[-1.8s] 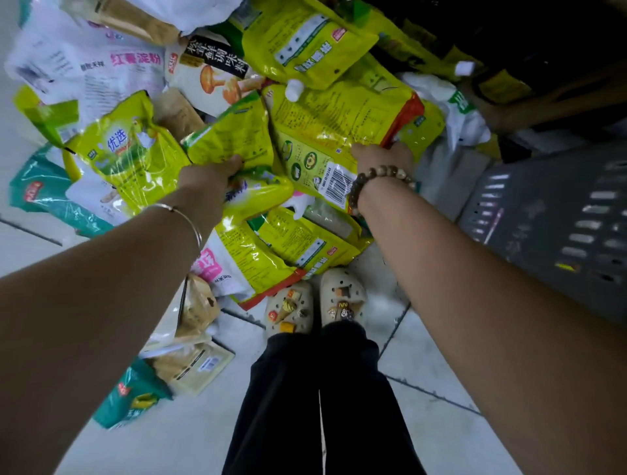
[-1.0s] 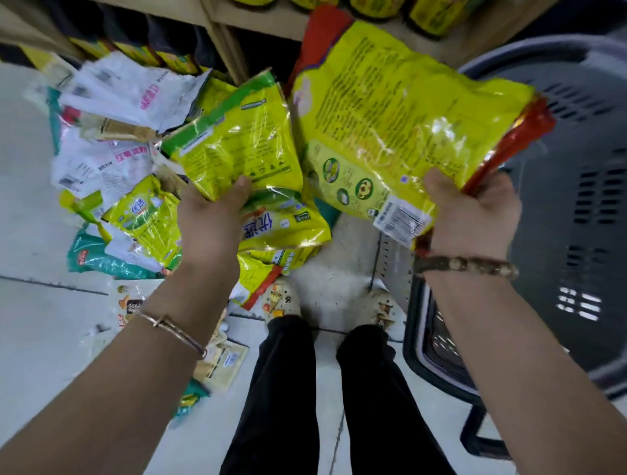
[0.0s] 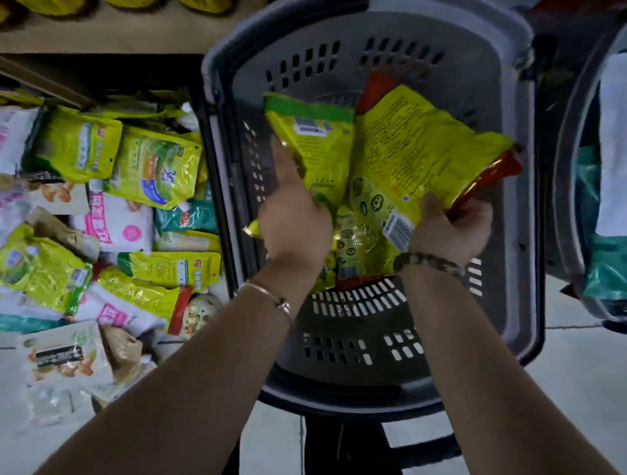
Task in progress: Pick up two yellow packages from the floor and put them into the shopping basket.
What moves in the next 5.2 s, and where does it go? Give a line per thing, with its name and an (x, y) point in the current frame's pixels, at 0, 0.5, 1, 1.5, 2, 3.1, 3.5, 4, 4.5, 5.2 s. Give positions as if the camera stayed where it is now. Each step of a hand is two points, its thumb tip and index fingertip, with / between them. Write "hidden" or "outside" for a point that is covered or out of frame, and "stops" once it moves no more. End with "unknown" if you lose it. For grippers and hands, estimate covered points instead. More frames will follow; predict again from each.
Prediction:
yellow packet with green edge: (312, 162) (303, 169) (302, 175) (299, 169) (296, 165) hidden hidden hidden hidden hidden
large yellow bag with red edges: (416, 162) (375, 178) (369, 182) (366, 174) (358, 192) stops
yellow spout pouch with blue and orange label: (155, 168) (155, 168) (155, 168) (155, 168) (155, 168) (155, 168) (155, 168) (143, 189) (120, 249) (106, 260)
yellow spout pouch with pale panel: hidden hidden hidden hidden hidden hidden hidden (162, 175) (162, 175) (153, 157)
left hand: (305, 194)/(266, 131) (298, 184)/(267, 155) (294, 183)/(275, 149) (312, 203)/(308, 165) (334, 184)/(325, 154) (112, 212)/(90, 186) (141, 194)/(127, 175) (128, 225)/(118, 212) (118, 244)/(136, 240) (105, 256)/(127, 242)
right hand: (421, 192)/(444, 200) (385, 205)/(397, 213) (385, 215)/(397, 225) (343, 212)/(354, 176) (368, 187)/(381, 156) (166, 209)/(177, 186) (171, 164)/(175, 126) (158, 185)/(183, 167) (157, 242)/(155, 228) (142, 172)/(154, 133)

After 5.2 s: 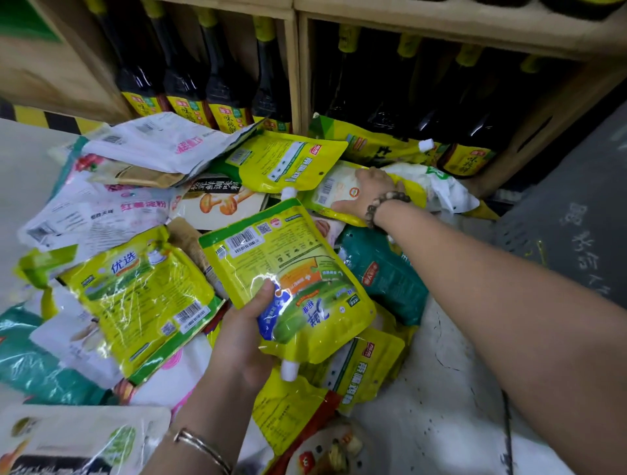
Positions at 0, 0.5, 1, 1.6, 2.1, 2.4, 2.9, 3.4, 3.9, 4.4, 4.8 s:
yellow spout pouch with blue and orange label: (289, 282) (298, 278) (291, 286) (243, 216) hidden hidden outside outside (621, 232) (610, 237) outside
yellow spout pouch with pale panel: (353, 191) (364, 206) (371, 231) (412, 161) hidden hidden outside outside outside outside outside
left hand: (276, 281)/(289, 280) (287, 274)/(296, 277) (284, 280)/(293, 287) (237, 215)/(228, 220) unknown
right hand: (330, 204)/(356, 171) (359, 214)/(393, 181) (356, 232)/(378, 224) (421, 161)/(429, 167) unknown

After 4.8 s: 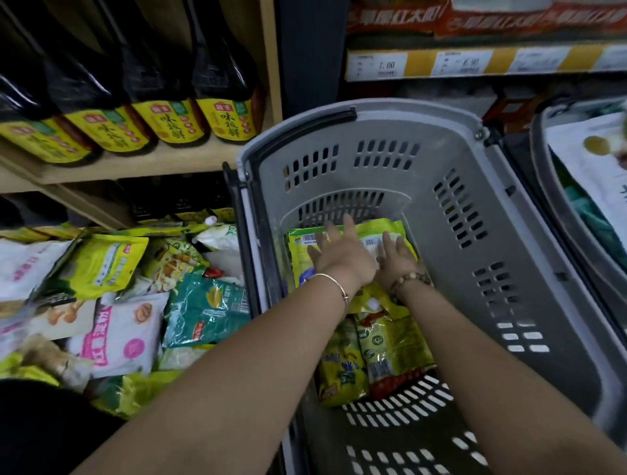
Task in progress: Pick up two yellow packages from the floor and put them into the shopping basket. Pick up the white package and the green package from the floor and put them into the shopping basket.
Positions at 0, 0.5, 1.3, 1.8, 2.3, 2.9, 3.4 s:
white starch bag with pink label: hidden hidden (132, 334) (132, 334) (83, 363) (128, 342) (104, 340)
teal green bag: (206, 309) (206, 309) (206, 309) (206, 309) (206, 309) (199, 308) (189, 306)
left hand: (362, 257)/(345, 212) (203, 220)/(174, 163) (62, 347)/(47, 320) (85, 377)/(82, 357) (77, 366)/(104, 363) (116, 344)/(123, 338) (99, 337)/(96, 330)
right hand: (365, 266)/(386, 230) (258, 223)/(273, 156) (137, 310)/(141, 281) (127, 344)/(144, 299) (109, 352)/(95, 359) (213, 316)/(219, 278) (212, 295)/(226, 294)

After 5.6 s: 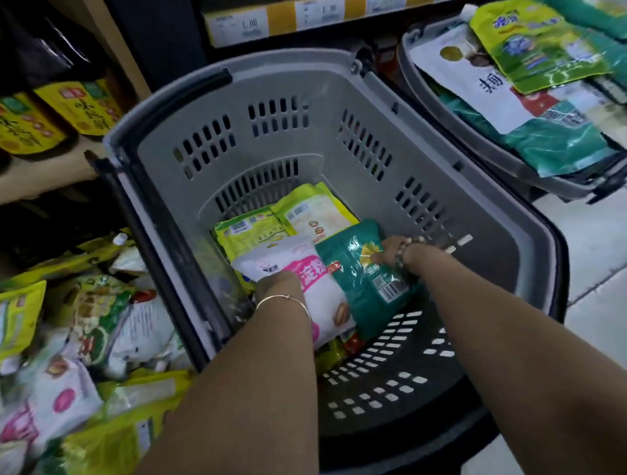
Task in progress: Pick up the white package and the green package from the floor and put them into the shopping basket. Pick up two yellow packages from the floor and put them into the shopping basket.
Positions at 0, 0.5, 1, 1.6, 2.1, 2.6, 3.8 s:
white starch bag with pink label: (299, 286) (300, 286) (294, 286) (307, 306) stops
teal green bag: (364, 276) (362, 284) (360, 279) (362, 292) stops
yellow spout pouch with pale panel: (142, 392) (142, 392) (142, 392) (142, 392) (142, 392) (142, 392) (111, 378)
left hand: (290, 278)/(282, 281) (316, 303)/(295, 252) (324, 314)/(296, 265) (304, 249)/(298, 201) (62, 244)/outside outside outside/(37, 468)
right hand: (373, 257)/(388, 252) (366, 303)/(344, 243) (370, 314)/(345, 251) (336, 263)/(339, 210) (117, 230)/(87, 149) (37, 374)/outside (99, 372)/(91, 376)

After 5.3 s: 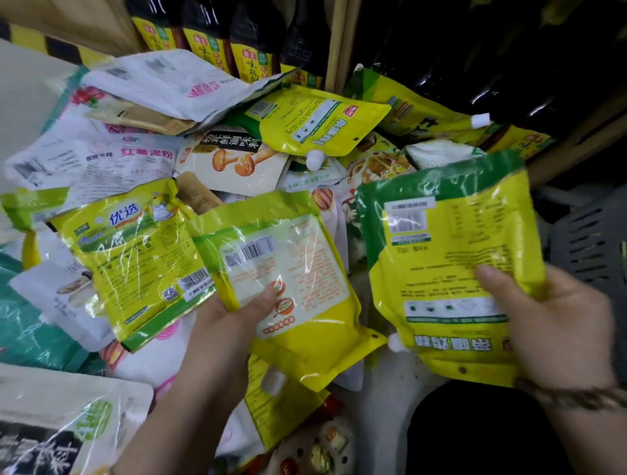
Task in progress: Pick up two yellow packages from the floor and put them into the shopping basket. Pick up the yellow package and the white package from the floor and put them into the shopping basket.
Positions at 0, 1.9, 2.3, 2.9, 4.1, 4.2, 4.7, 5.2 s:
yellow spout pouch with pale panel: (284, 284) outside outside outside hidden hidden hidden hidden
yellow spout pouch with dark green base: (453, 266) outside outside outside outside outside outside hidden
yellow and green pouch with cartoon chicken: (377, 168) (377, 168) (377, 168) (377, 168) (377, 168) (377, 168) (377, 168) (382, 181)
left hand: (278, 289)/(281, 275) outside outside outside outside outside (400, 121)/(375, 67) (307, 217)/(294, 187)
right hand: (476, 259)/(488, 274) outside outside outside outside outside (488, 153)/(477, 137) (392, 191)/(418, 186)

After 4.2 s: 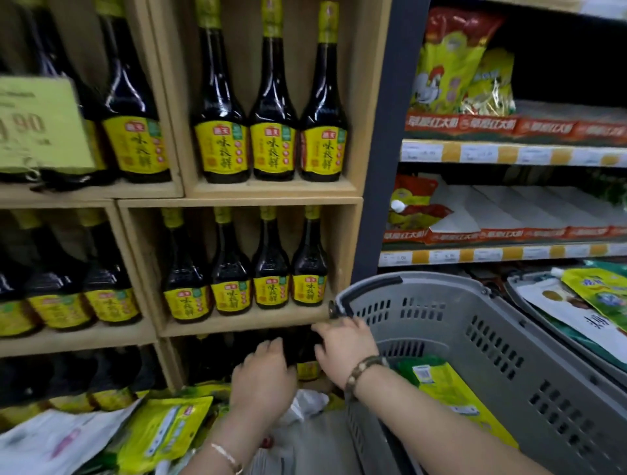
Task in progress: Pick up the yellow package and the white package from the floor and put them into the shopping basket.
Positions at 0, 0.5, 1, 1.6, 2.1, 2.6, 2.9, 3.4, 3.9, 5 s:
yellow and green pouch with cartoon chicken: (228, 443) (228, 443) (220, 449) (217, 467) outside outside outside outside outside (227, 454)
white starch bag with pink label: outside outside outside outside outside outside outside outside outside (353, 331)
left hand: (291, 359)/(278, 333) (186, 446)/(172, 417) outside outside outside outside outside outside outside (199, 431)/(206, 421)
right hand: (310, 339)/(306, 320) (247, 425)/(246, 412) (225, 457)/(248, 437) (244, 449)/(249, 457) (238, 462)/(239, 452) outside outside outside outside (377, 332)/(388, 330)

